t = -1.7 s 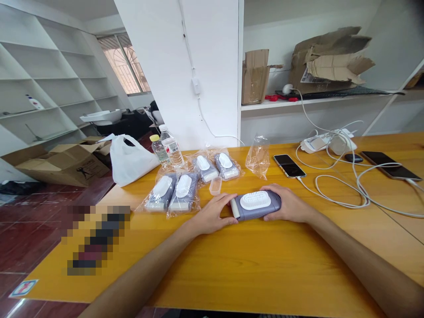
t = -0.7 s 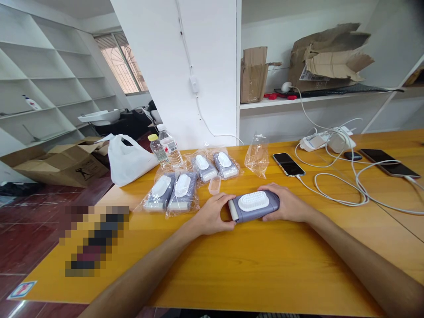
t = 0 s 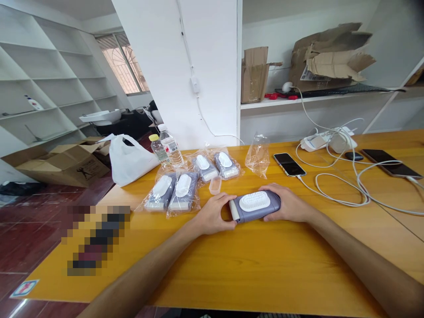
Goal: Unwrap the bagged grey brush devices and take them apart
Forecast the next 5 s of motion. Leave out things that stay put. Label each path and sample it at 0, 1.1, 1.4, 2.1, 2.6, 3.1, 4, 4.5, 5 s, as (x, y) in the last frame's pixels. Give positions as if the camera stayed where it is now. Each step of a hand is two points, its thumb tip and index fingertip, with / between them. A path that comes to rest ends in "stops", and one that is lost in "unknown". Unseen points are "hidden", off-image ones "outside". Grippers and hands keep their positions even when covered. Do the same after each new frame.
grey brush body with white bristles: (254, 205) (255, 202) (256, 203) (257, 196) stops
white roller head: (234, 209) (234, 205) (233, 208) (227, 188) (224, 183) (224, 187) stops
left hand: (236, 224)/(239, 199) (231, 218)/(237, 195) (229, 220)/(237, 199) (221, 197)/(230, 194) (219, 194)/(228, 190) (234, 213)/(239, 204) (227, 228)/(228, 208) stops
right hand: (263, 220)/(257, 192) (263, 216)/(259, 190) (264, 217)/(259, 190) (264, 210)/(261, 186) (265, 210)/(262, 185) (265, 213)/(261, 188) (291, 224)/(288, 200) stops

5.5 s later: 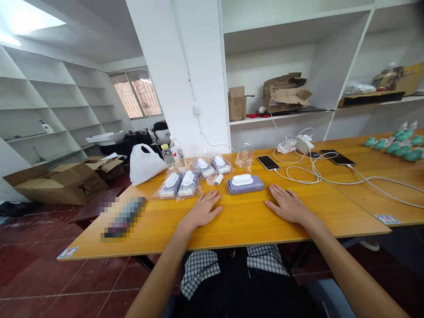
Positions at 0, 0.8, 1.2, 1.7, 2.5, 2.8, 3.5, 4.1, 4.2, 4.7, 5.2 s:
grey brush body with white bristles: (243, 183) (241, 185) (244, 193) stops
grey end cap: (259, 183) (257, 185) (261, 195) stops
left hand: (221, 208)/(222, 197) (230, 194)/(227, 187) (233, 202)/(226, 200) (232, 204)/(227, 203) (230, 206)/(227, 201) (231, 206)/(229, 198) (230, 205)/(228, 199) (230, 203)/(227, 201) (230, 203)/(227, 201) (230, 207)/(230, 200) (233, 211)/(231, 202)
right hand: (266, 201)/(267, 188) (249, 194)/(251, 177) (254, 202)/(256, 184) (255, 203)/(257, 185) stops

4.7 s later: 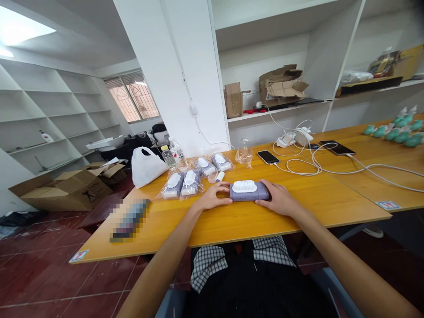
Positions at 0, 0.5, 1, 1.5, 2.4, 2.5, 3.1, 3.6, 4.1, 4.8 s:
right hand: (257, 199)/(257, 181) (256, 200)/(257, 182) (256, 197)/(258, 176) (256, 201)/(256, 180) (259, 187)/(262, 182) (260, 187)/(262, 184) (262, 189)/(256, 185) (259, 189)/(259, 186) (258, 189)/(256, 183) (267, 188)/(263, 180)

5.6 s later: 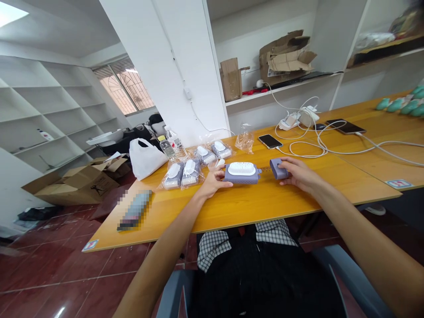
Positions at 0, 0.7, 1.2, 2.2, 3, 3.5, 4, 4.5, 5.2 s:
grey brush body with white bristles: (242, 172) (245, 179) (253, 189) (252, 200) stops
grey end cap: (279, 169) (295, 162) (290, 165) (273, 169) (265, 172) (265, 173) (267, 172) (224, 155) (250, 168)
metal coil spring: (264, 170) (273, 163) (269, 164) (254, 171) (247, 175) (246, 176) (247, 178) (228, 175) (235, 175)
small grey pusher plate: hidden (257, 165) (254, 164) (240, 172) (233, 175) (232, 180) (230, 184) (225, 180) (226, 180)
left hand: (234, 186)/(230, 180) (235, 192)/(232, 167) (237, 192)/(241, 179) (231, 181)/(233, 178) (231, 184)/(240, 173) (235, 186)/(232, 182) (237, 190)/(230, 186) (233, 186)/(227, 181) (234, 182)/(232, 175)
right hand: (275, 167)/(275, 161) (292, 158)/(297, 155) (288, 162)/(287, 155) (271, 179)/(270, 161) (267, 183)/(262, 164) (267, 183)/(261, 165) (268, 181)/(264, 162) (271, 178)/(263, 167) (254, 182)/(246, 167)

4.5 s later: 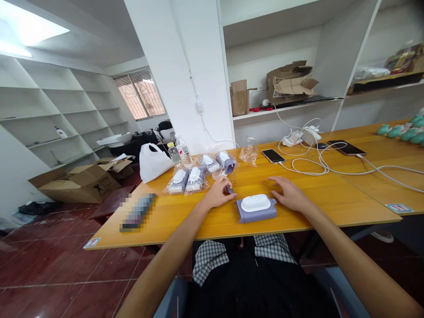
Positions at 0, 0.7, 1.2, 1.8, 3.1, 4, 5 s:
grey end cap: (229, 165) (254, 180) (257, 182) (260, 176) (251, 179) (254, 179) (257, 171)
metal coil spring: (232, 185) (239, 185) (242, 187) (244, 184) (241, 182) (247, 179) (247, 179)
small grey pusher plate: (229, 189) (229, 189) (230, 192) (230, 191) (231, 186) hidden (238, 180)
left hand: (236, 196)/(231, 190) (237, 192)/(236, 185) (238, 192)/(236, 193) (238, 190)/(237, 193) (241, 188)/(240, 182) (249, 181)/(248, 182) (248, 180)/(244, 178)
right hand: (273, 191)/(267, 180) (257, 194)/(250, 178) (251, 190)/(248, 176) (253, 186)/(256, 173) (249, 187)/(244, 176) (252, 184)/(245, 175) (259, 172)/(262, 171)

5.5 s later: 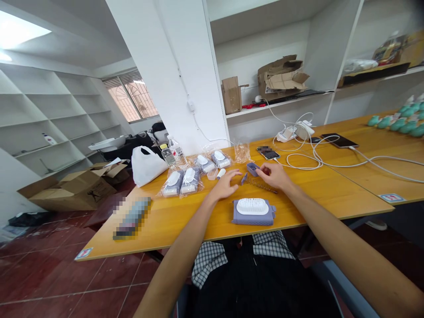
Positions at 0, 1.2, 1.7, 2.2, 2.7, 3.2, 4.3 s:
metal coil spring: (256, 181) (248, 181) (251, 182) (250, 181) (252, 176) (257, 176) (247, 169)
small grey pusher plate: (243, 179) (240, 182) (243, 182) (239, 181) (235, 180) (235, 181) (237, 175)
left hand: (236, 187)/(243, 175) (244, 190)/(244, 177) (246, 189)/(248, 176) (244, 189)/(243, 175) (239, 185)/(239, 179) (241, 185)/(238, 182) (243, 185)/(244, 180)
right hand: (256, 170)/(261, 175) (249, 186)/(246, 178) (246, 184)/(241, 179) (247, 186)/(246, 181) (249, 177)/(248, 170) (263, 185)/(262, 179) (254, 184)/(249, 179)

